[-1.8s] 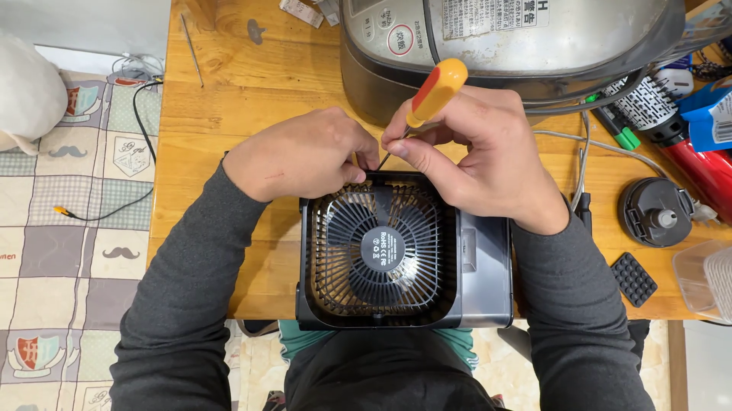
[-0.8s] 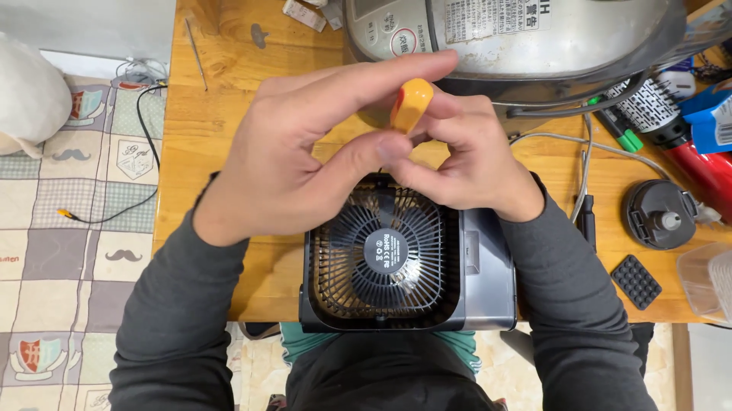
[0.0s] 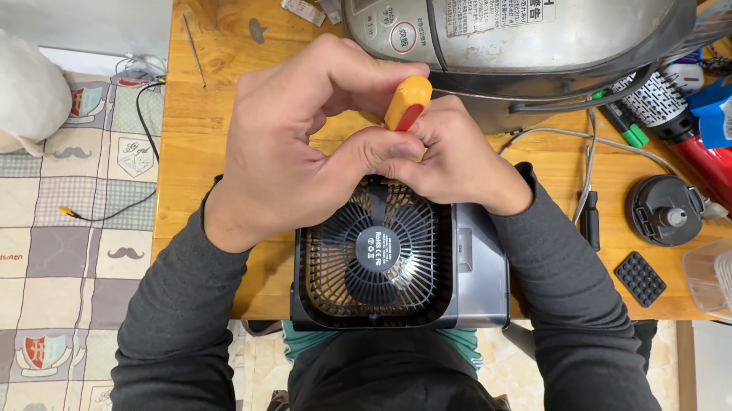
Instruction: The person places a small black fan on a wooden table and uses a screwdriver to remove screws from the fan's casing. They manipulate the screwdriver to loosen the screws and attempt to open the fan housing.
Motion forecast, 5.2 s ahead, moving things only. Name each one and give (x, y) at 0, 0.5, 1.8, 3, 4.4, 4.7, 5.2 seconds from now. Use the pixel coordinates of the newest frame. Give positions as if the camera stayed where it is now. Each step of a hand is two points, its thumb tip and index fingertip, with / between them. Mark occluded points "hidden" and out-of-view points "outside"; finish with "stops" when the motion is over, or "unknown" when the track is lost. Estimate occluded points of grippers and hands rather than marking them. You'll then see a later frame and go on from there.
yellow and red screwdriver: (401, 115) (410, 102) (390, 99) (384, 97) (375, 100) (367, 102) (388, 104)
left hand: (422, 137)/(408, 79) (409, 116)/(417, 72) (402, 102)/(424, 36) (410, 114)/(416, 32) (400, 116)/(403, 37) (408, 122)/(404, 62) (415, 125)/(403, 45)
right hand: (366, 159)/(422, 163) (364, 160)/(395, 162) (361, 163)/(370, 159) (365, 158)/(368, 155) (372, 157)/(364, 155) (360, 170)/(376, 149) (369, 157)/(385, 159)

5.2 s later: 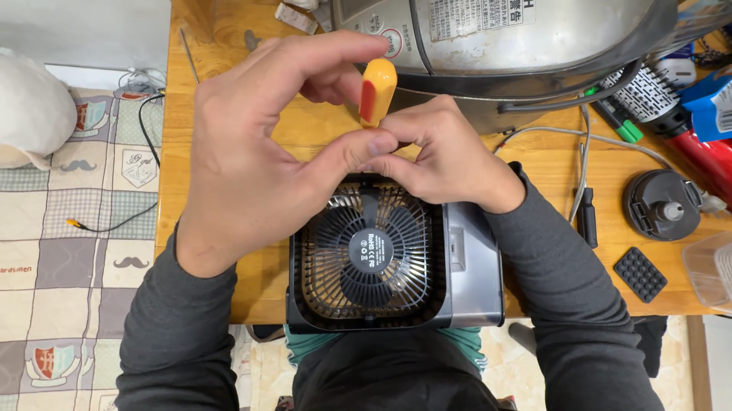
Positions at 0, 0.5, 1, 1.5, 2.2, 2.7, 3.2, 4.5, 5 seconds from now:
yellow and red screwdriver: (373, 107) (355, 112) (368, 105) (381, 88) (378, 89) (392, 102) (415, 78) (358, 42) (323, 75)
left hand: (397, 127)/(379, 51) (380, 125)/(382, 57) (413, 153)/(380, 61) (350, 184)/(325, 186) (356, 182)/(336, 184) (357, 178)/(343, 180) (356, 176)/(337, 190) (282, 181)/(289, 188) (293, 181)/(286, 181)
right hand: (360, 159)/(375, 161) (360, 166)/(355, 162) (364, 156)/(397, 161) (363, 160)/(351, 157) (363, 154)/(364, 153) (360, 156)/(352, 146) (377, 145)/(356, 127) (300, 136)/(305, 125) (294, 151)/(294, 146)

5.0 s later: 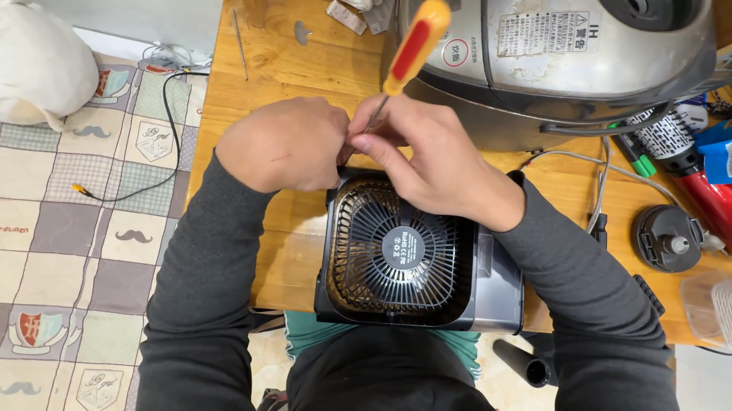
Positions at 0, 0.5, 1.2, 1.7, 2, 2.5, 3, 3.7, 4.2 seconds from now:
yellow and red screwdriver: (401, 71) (365, 102) (366, 101) (362, 94) (364, 77) (340, 101) (341, 105) (338, 98) (336, 97)
left hand: (334, 170)/(325, 169) (335, 185)/(323, 174) (336, 183)/(323, 173) (335, 167)/(326, 161) (290, 11)/(327, 22) (357, 48)/(376, 64) (378, 63)/(378, 67) (377, 64)/(373, 76) (386, 67)/(356, 68)
right hand: (360, 139)/(358, 134) (348, 150)/(344, 149) (350, 146)/(340, 148) (351, 146)/(346, 134) (349, 145)/(353, 133) (333, 157)/(344, 156) (337, 158)/(346, 160) (331, 160)/(351, 165) (330, 160)/(350, 163)

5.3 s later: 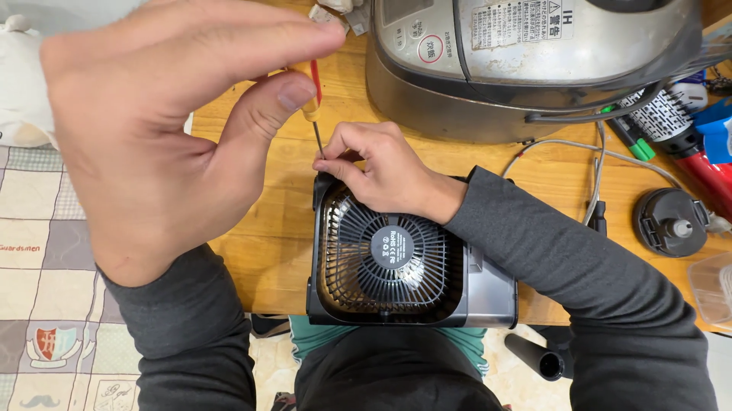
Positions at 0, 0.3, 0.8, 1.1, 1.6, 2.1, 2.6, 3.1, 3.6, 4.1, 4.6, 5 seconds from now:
yellow and red screwdriver: (309, 98) (306, 95) (315, 85) (304, 79) (276, 90) (291, 94) (286, 81) (273, 84) (286, 74) (285, 76) (287, 69) (282, 69)
left hand: (361, 78)/(312, 72) (361, 69)/(318, 61) (339, 63)/(305, 51) (336, 63)/(308, 51) (328, 58)/(312, 41) (354, 58)/(329, 47) (356, 57)/(336, 46) (333, 49)/(323, 43) (321, 37)/(315, 37) (330, 42)/(319, 38) (334, 43)/(319, 36) (333, 43)/(314, 34)
right hand: (317, 164)/(331, 164) (313, 169)/(325, 162) (316, 162)/(336, 164) (318, 161)/(331, 163) (319, 160)/(317, 161) (311, 169)/(322, 158) (319, 161)/(327, 163) (321, 160)/(316, 162) (314, 164)/(327, 158) stops

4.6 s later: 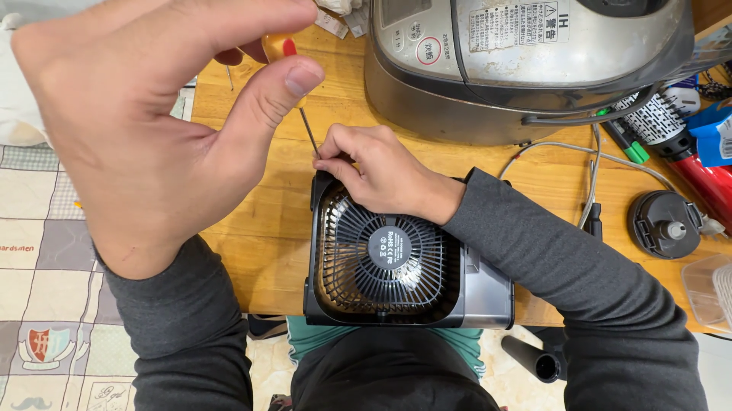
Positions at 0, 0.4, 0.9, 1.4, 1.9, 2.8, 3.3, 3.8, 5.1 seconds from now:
yellow and red screwdriver: (287, 69) (282, 69) (282, 86) (273, 82) (272, 69) (283, 68) (267, 68) (271, 74) (276, 72)
left hand: (335, 44)/(320, 36) (333, 43)/(315, 34) (335, 52)/(309, 37) (340, 54)/(311, 37) (340, 54)/(304, 35) (343, 55)/(301, 31) (344, 56)/(296, 30) (347, 58)/(295, 30) (346, 67)/(286, 36)
right hand: (319, 161)/(329, 164) (320, 161)/(328, 163) (311, 168)/(327, 164) (316, 164)/(327, 165) (322, 161)/(318, 160) (319, 161)/(325, 163) (321, 160)/(315, 160) (316, 164)/(310, 147) (314, 165)/(313, 160)

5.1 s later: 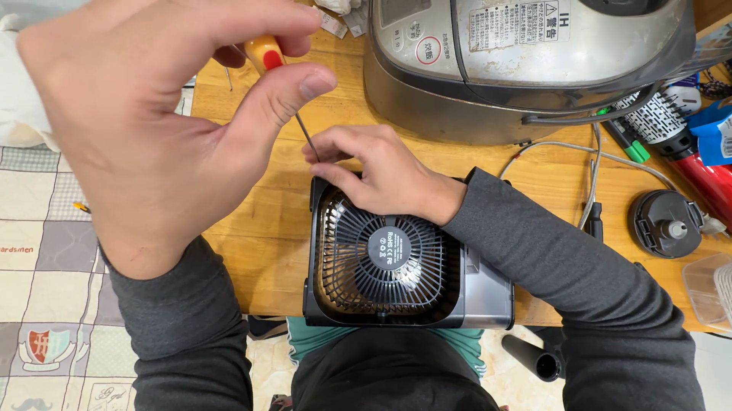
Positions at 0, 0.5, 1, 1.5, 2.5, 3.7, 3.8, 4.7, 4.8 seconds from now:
yellow and red screwdriver: (274, 71) (276, 64) (315, 49) (371, 15) (290, 100) (307, 92) (311, 99) (307, 113) (313, 100)
left hand: (346, 66)/(284, 34) (326, 76)/(258, 41) (311, 169)/(302, 138) (304, 165)/(302, 169) (335, 190)/(320, 169) (328, 196)/(298, 167) (331, 198)/(302, 171) (330, 197)/(300, 175) (327, 194)/(298, 168)
right hand: (313, 164)/(312, 159) (316, 158)/(311, 159) (326, 157)/(311, 140) (332, 140)/(325, 120) (319, 157)/(315, 156) (323, 156)/(308, 157) (323, 159)/(308, 161) (309, 165)/(303, 160) (310, 163)/(305, 160)

